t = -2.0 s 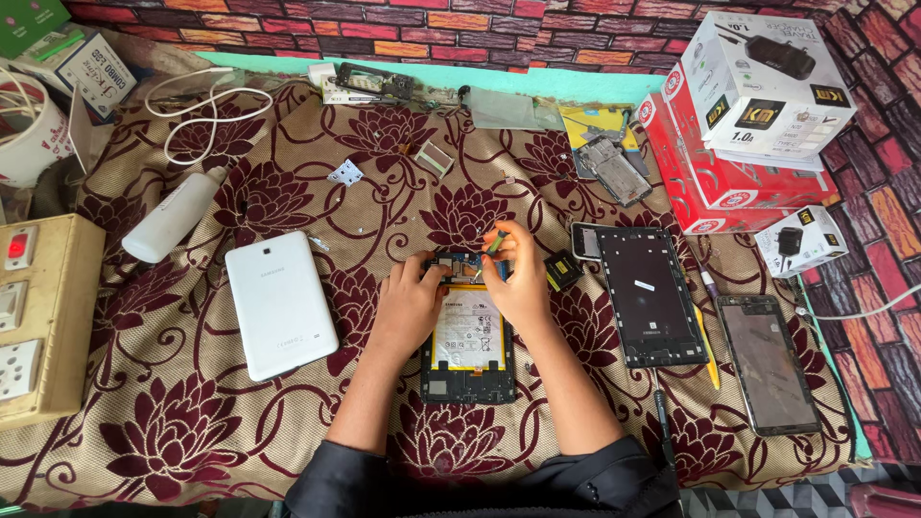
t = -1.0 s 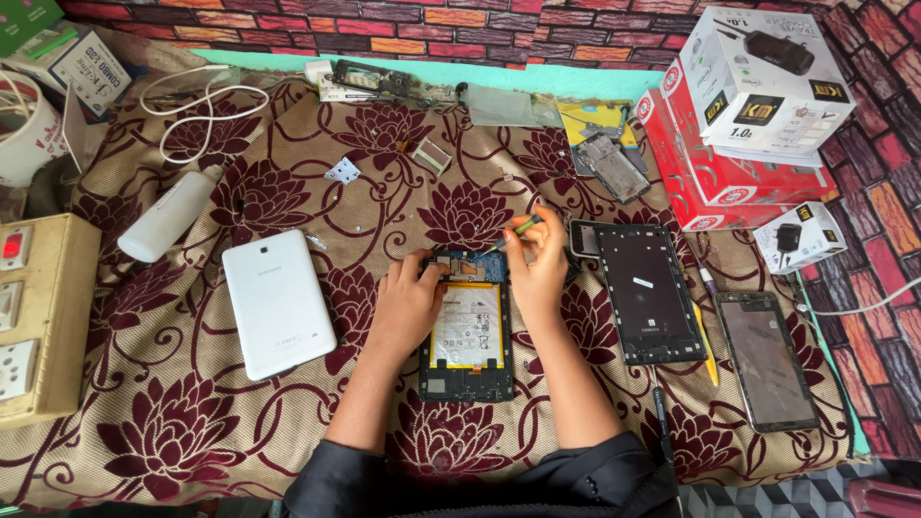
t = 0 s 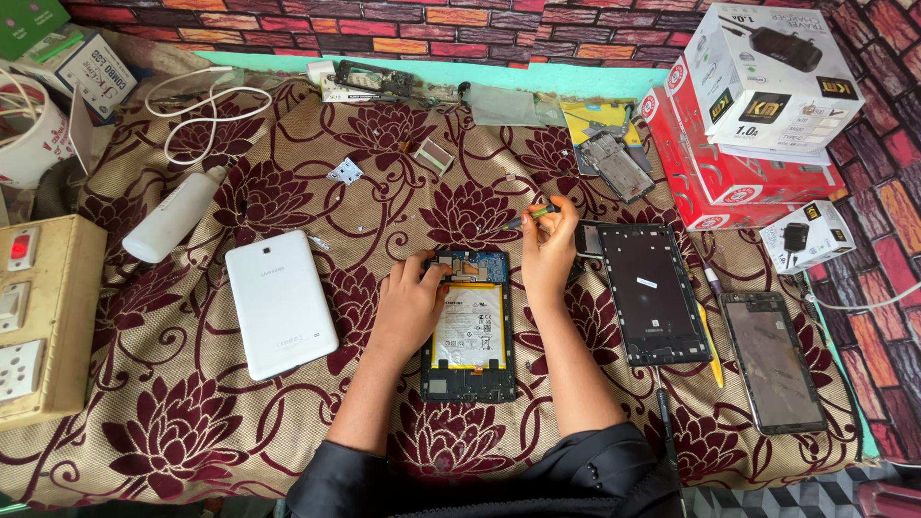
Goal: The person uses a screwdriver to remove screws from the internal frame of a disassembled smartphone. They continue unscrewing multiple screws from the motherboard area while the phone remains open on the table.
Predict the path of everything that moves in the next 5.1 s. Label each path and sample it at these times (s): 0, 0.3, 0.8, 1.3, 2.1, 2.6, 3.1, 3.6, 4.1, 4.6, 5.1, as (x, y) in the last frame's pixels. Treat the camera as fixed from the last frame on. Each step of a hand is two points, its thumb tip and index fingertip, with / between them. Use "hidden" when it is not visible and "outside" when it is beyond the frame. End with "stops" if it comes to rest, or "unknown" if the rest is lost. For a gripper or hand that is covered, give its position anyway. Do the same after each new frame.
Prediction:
green and black precision screwdriver: (527, 217) (524, 218) (522, 219) (519, 218) (524, 218) (526, 216) (517, 216) (524, 217) (526, 220) (537, 230) (535, 236)
left hand: (443, 288)/(444, 270) (443, 288)/(444, 269) (443, 290)/(445, 270) (443, 290)/(445, 270) (442, 290)/(444, 270) (451, 271)/(451, 257) (478, 235)/(483, 224) (470, 227)/(474, 220) (460, 226)/(474, 212) (441, 239)/(434, 228) (437, 286)/(424, 244)
right hand: (527, 218)/(552, 196) (523, 219)/(543, 198) (521, 222)/(538, 202) (518, 219)/(538, 200) (517, 221)/(529, 204) (525, 218)/(546, 198) (516, 216)/(539, 197) (523, 220)/(547, 199) (525, 222)/(549, 201) (548, 220)/(573, 204) (547, 225)/(568, 209)

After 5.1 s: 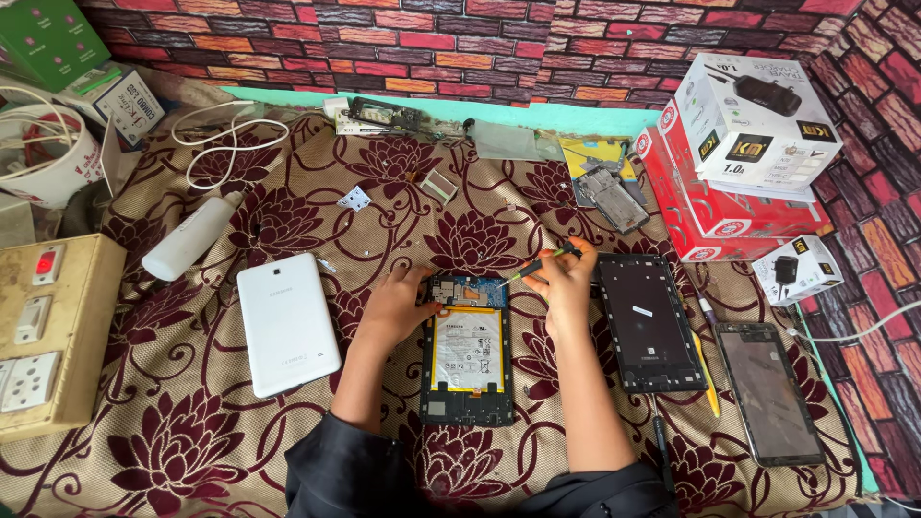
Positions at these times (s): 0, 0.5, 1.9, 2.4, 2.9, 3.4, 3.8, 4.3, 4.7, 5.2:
green and black precision screwdriver: (535, 265) (498, 264) (466, 280) (469, 276) (465, 275) (467, 274) (462, 277) (468, 273) (466, 274) (460, 273)
left hand: (438, 311)/(428, 270) (438, 315)/(429, 271) (442, 314)/(433, 270) (452, 301)/(458, 276) (462, 293)/(456, 281) (444, 313)/(430, 291) stops
right hand: (547, 254)/(568, 240) (494, 265)/(521, 236) (463, 290)/(475, 260) (467, 287)/(477, 253) (460, 287)/(471, 254) (459, 283)/(472, 254) (451, 285)/(467, 255) (462, 283)/(479, 252) (458, 289)/(475, 253) (449, 291)/(465, 254)

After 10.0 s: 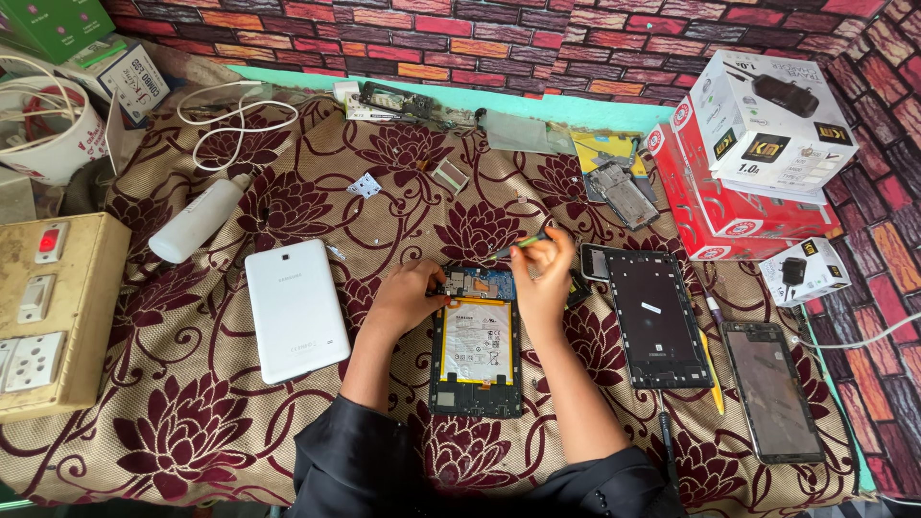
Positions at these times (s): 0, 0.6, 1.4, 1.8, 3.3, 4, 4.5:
green and black precision screwdriver: (517, 248) (514, 249) (534, 240) (531, 242) (521, 256) (528, 261) (535, 263)
left hand: (447, 305)/(439, 282) (467, 271)/(464, 253) (473, 246)/(477, 238) (478, 244)/(489, 233) (450, 309)/(434, 269) (454, 289)/(435, 258) (452, 274)/(428, 268)
right hand: (515, 249)/(546, 227) (518, 249)/(552, 228) (538, 241)/(576, 222) (535, 244)/(573, 225) (525, 252)/(552, 225) (532, 256)/(563, 232) (541, 261)/(566, 244)

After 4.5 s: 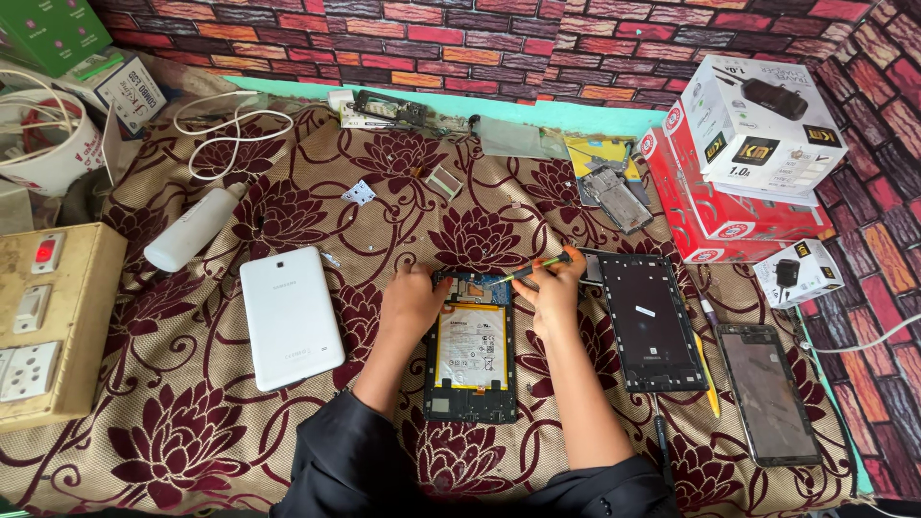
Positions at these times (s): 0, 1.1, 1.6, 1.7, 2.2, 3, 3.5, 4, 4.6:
green and black precision screwdriver: (531, 268) (561, 263) (565, 264) (564, 265) (572, 263) (513, 302) (504, 303) (482, 277) (459, 271)
left hand: (448, 280)/(425, 274) (450, 295)/(450, 273) (434, 294)/(454, 272) (427, 297)/(454, 272) (430, 299)/(461, 271) (448, 297)/(470, 265) (450, 297)/(474, 264) (445, 274)/(461, 265) (433, 290)/(436, 283)
right hand: (537, 266)/(562, 248) (564, 265)/(598, 235) (568, 263)/(601, 235) (568, 264)/(602, 235) (573, 262)/(611, 237) (511, 312)/(560, 299) (500, 309)/(538, 305) (479, 286)/(501, 258) (459, 278)/(471, 245)

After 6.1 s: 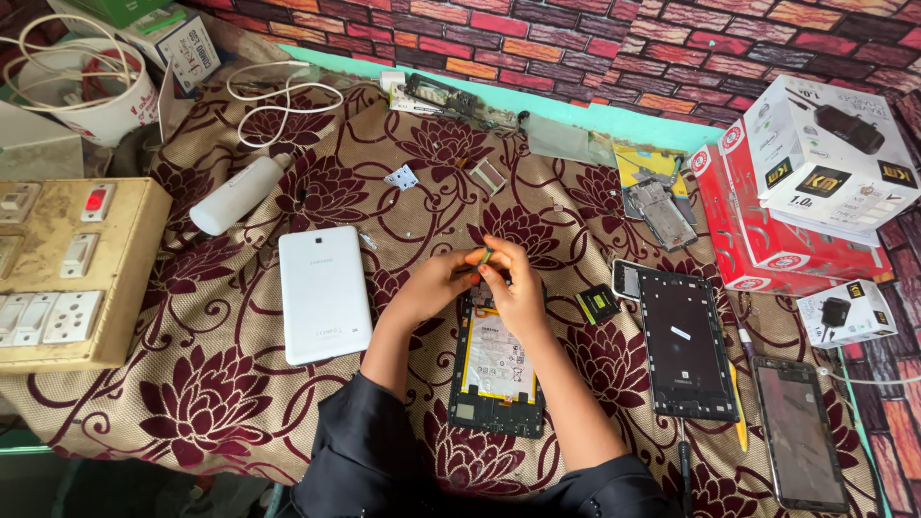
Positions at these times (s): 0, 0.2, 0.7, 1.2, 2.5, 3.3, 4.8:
left hand: (478, 280)/(482, 256) (479, 278)/(485, 264) (489, 278)/(488, 251) (481, 280)/(476, 257) (447, 273)/(449, 265) (458, 297)/(465, 277) (459, 296)/(466, 273)
right hand: (480, 268)/(486, 238) (476, 269)/(488, 240) (484, 262)/(496, 240) (475, 266)/(475, 247) (480, 270)/(504, 231) (480, 272)/(500, 232) (479, 273)/(497, 240)

